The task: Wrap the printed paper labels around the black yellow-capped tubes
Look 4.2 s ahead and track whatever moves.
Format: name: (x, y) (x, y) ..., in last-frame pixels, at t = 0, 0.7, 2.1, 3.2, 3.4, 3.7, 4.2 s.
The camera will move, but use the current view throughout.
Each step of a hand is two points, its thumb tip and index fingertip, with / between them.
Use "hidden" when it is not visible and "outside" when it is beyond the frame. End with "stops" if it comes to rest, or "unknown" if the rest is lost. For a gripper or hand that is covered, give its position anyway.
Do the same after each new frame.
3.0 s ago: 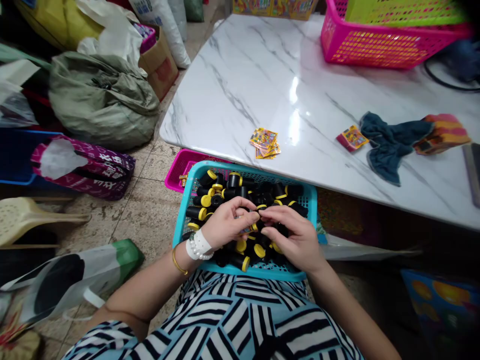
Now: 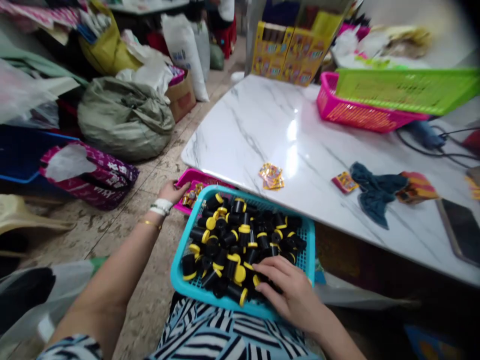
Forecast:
yellow printed label sleeve: hidden hidden (262, 226) (264, 250) (262, 251) (263, 250) (263, 245)
left hand: (192, 179)/(185, 181) (241, 187)/(233, 199) (259, 229)/(253, 229) (250, 246)/(251, 257) (252, 249)/(258, 253) (253, 250)/(258, 254) (260, 260)/(265, 253)
right hand: (264, 281)/(254, 266) (273, 169)/(271, 173) (261, 228)/(270, 212) (272, 242)/(262, 255) (272, 243)/(262, 256) (273, 244)/(261, 253) (269, 243)/(264, 251)

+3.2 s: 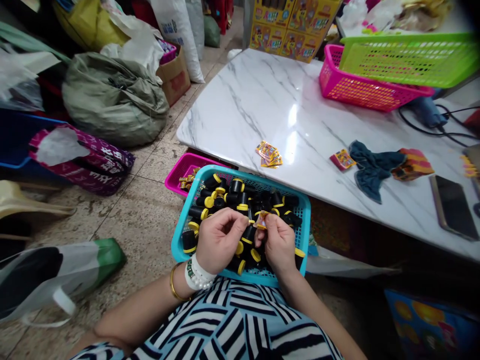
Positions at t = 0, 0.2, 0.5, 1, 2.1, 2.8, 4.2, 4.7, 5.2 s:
yellow printed label sleeve: (259, 222) (258, 223) (259, 222) (259, 218) (256, 222) (235, 215) (253, 209) (262, 208) (254, 207)
black tube with yellow cap: hidden hidden hidden hidden hidden hidden (267, 213) (278, 214) (261, 210)
left hand: (246, 216)/(247, 227) (249, 219)/(254, 224) (249, 220)/(254, 225) (256, 230)/(261, 224) (250, 219)/(253, 222) (234, 208)/(229, 213) (255, 202)/(251, 207) (252, 204)/(249, 199) (268, 218)/(265, 208)
right hand: (268, 215)/(258, 228) (268, 216)/(258, 229) (269, 216)/(257, 226) (265, 216)/(260, 224) (261, 221)/(257, 230) (244, 248)/(237, 241) (269, 216)/(274, 209) (273, 220)/(282, 209) (267, 223)/(270, 205)

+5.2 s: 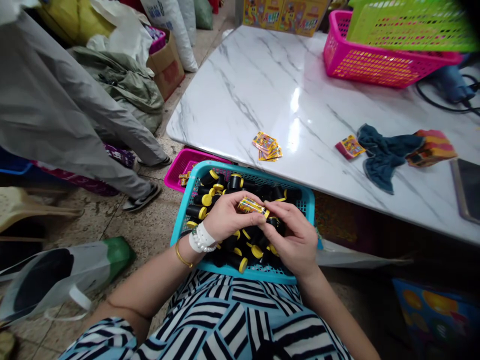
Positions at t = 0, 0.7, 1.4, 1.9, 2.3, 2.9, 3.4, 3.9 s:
yellow printed label sleeve: (251, 207) (251, 213) (256, 217) (251, 218) (251, 228) (255, 217) stops
black tube with yellow cap: (258, 210) (254, 214) (258, 217) (254, 219) (253, 229) (257, 217) stops
left hand: (266, 219)/(263, 207) (255, 215)/(255, 210) (258, 226)/(264, 213) (259, 224)/(258, 218) (257, 234)/(261, 223) (259, 224)/(262, 213) (262, 206)/(257, 209) (264, 217)/(265, 213)
right hand: (265, 224)/(267, 204) (265, 223)/(264, 207) (262, 225)/(263, 213) (260, 230)/(263, 217) (259, 236)/(260, 211) (260, 223)/(260, 211) (258, 232)/(259, 209) (264, 226)/(267, 216)

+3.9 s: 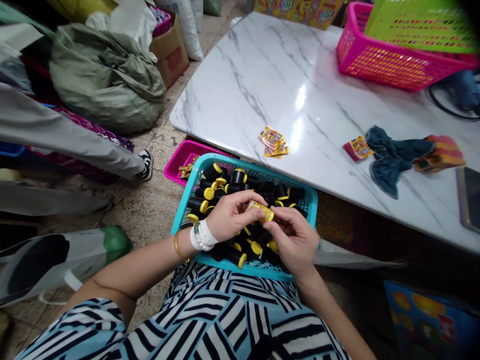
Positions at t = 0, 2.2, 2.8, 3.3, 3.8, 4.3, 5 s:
yellow printed label sleeve: hidden hidden hidden hidden hidden (252, 175) (261, 208)
left hand: (268, 213)/(268, 209) (199, 147)/(196, 147) (229, 168)/(229, 164) (246, 170)/(246, 170) (242, 172)/(243, 176) (256, 180)/(253, 183) (249, 212)/(252, 222)
right hand: (266, 222)/(270, 212) (290, 158)/(285, 148) (264, 135)/(268, 133) (263, 136)/(264, 127) (259, 139)/(254, 137) (257, 194)/(257, 175) (271, 198)/(264, 213)

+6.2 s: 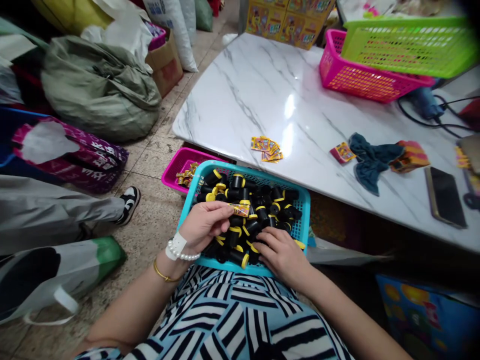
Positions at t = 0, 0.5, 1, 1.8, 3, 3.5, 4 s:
yellow printed label sleeve: (239, 210) (241, 201) (251, 200) (255, 207) (260, 208) (267, 205) (264, 208)
left hand: (236, 208)/(238, 214) (238, 197)/(235, 200) (249, 195)/(246, 199) (254, 198)/(252, 204) (265, 207)/(262, 207) (279, 211)/(279, 196) (269, 212)/(269, 207)
right hand: (262, 253)/(253, 244) (263, 255)/(255, 250) (274, 208)/(273, 196) (264, 217)/(263, 200) (272, 223)/(271, 210) (274, 217)/(278, 207) (265, 221)/(269, 215)

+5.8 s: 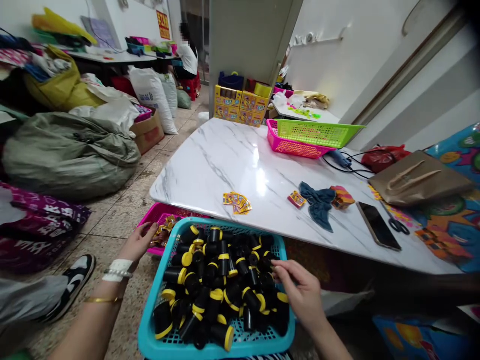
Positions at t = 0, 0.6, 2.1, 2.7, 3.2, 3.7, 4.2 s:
loose pile of yellow printed labels: (238, 202) (238, 202) (236, 202) (243, 201) (286, 208) (280, 210) (280, 210)
left hand: (165, 224)/(161, 225) (217, 210)/(217, 198) (233, 208)/(236, 197) (233, 203)/(234, 190) (235, 204)/(236, 196) (232, 197)/(232, 195) (218, 233)/(220, 237)
right hand: (279, 270)/(273, 265) (286, 242)/(281, 239) (234, 212)/(244, 200) (236, 210)/(241, 206) (285, 218)/(287, 212) (273, 220)/(274, 208) (243, 226)/(247, 209)

